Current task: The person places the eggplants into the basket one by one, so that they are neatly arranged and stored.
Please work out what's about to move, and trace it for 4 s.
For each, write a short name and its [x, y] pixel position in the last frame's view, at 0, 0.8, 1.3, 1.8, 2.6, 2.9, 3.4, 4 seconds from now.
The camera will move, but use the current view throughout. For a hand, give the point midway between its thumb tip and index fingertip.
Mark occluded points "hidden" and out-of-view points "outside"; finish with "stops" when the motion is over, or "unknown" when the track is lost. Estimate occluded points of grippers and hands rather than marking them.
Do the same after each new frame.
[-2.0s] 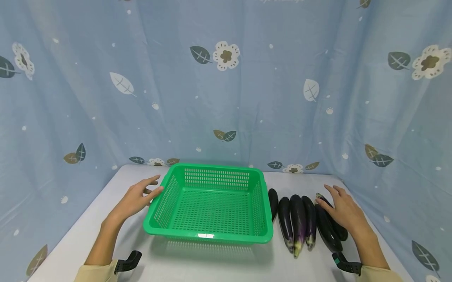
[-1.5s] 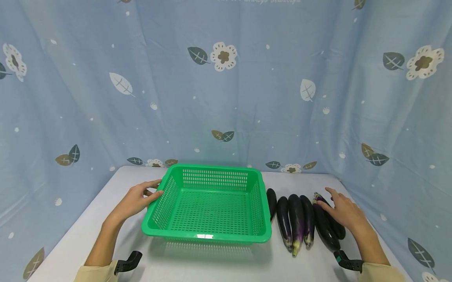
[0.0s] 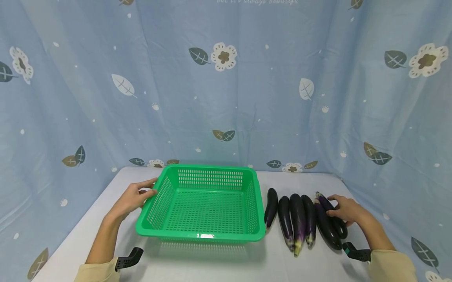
slender dark purple eggplant: [333, 216] [334, 217] [333, 216] [335, 216] [336, 210] [336, 207] [336, 202] [334, 199]
right hand: [329, 208] [329, 208] [329, 208] [330, 209] [331, 203] [331, 199] [331, 195] [328, 191]

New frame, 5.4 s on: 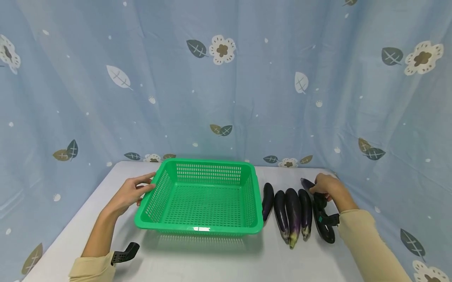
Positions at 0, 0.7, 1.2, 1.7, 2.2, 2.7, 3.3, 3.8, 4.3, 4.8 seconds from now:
slender dark purple eggplant: [314, 192] [313, 186] [305, 176] [293, 168] [280, 164] [265, 163] [248, 162] [241, 165] [231, 169] [225, 170]
right hand: [315, 190] [313, 187] [303, 175] [291, 165] [278, 161] [262, 160] [244, 159] [236, 164] [226, 168] [220, 169]

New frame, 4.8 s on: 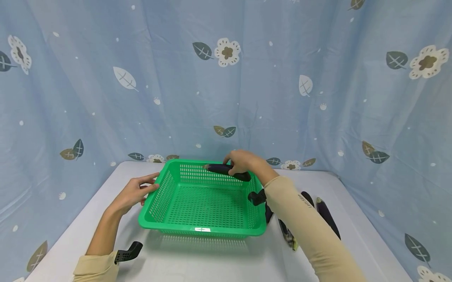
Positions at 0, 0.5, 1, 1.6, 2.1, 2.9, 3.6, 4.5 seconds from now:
slender dark purple eggplant: [229, 171] [218, 179] [207, 184] [201, 184] stops
right hand: [223, 171] [212, 178] [203, 183] [197, 185] [197, 187] [199, 188] [205, 185] [222, 177]

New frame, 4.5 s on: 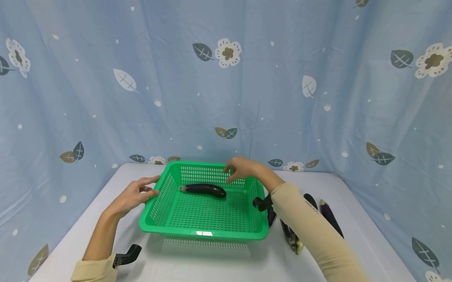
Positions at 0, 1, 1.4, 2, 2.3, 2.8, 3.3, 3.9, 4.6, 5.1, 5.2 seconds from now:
right hand: [223, 180] [246, 176] [258, 179] [274, 185] [283, 187] [295, 196] [311, 197] [321, 200] [326, 208] stops

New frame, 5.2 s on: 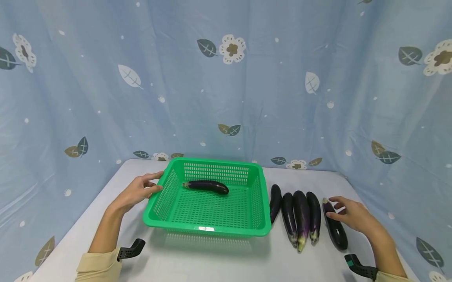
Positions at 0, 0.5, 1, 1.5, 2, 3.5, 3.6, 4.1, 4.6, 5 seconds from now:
thicker dark purple eggplant: [335, 224] [335, 225] [335, 223] [334, 224] [334, 224] [339, 221] [339, 219] [339, 212] [335, 204] [328, 197]
right hand: [329, 209] [331, 212] [329, 213] [329, 213] [329, 214] [333, 212] [334, 210] [332, 202] [328, 194] [320, 188]

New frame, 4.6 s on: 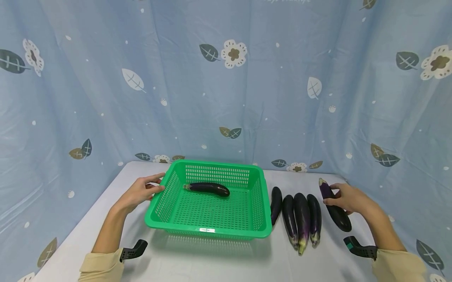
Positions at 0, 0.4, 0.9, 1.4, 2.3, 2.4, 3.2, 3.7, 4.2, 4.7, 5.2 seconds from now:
thicker dark purple eggplant: [335, 205] [328, 198] [319, 192] [310, 185] [287, 173] [283, 173] [260, 173] [250, 177] [244, 179] [235, 182] [229, 185]
right hand: [328, 196] [320, 190] [311, 183] [301, 178] [277, 166] [273, 166] [248, 170] [238, 173] [231, 176] [223, 180] [218, 183]

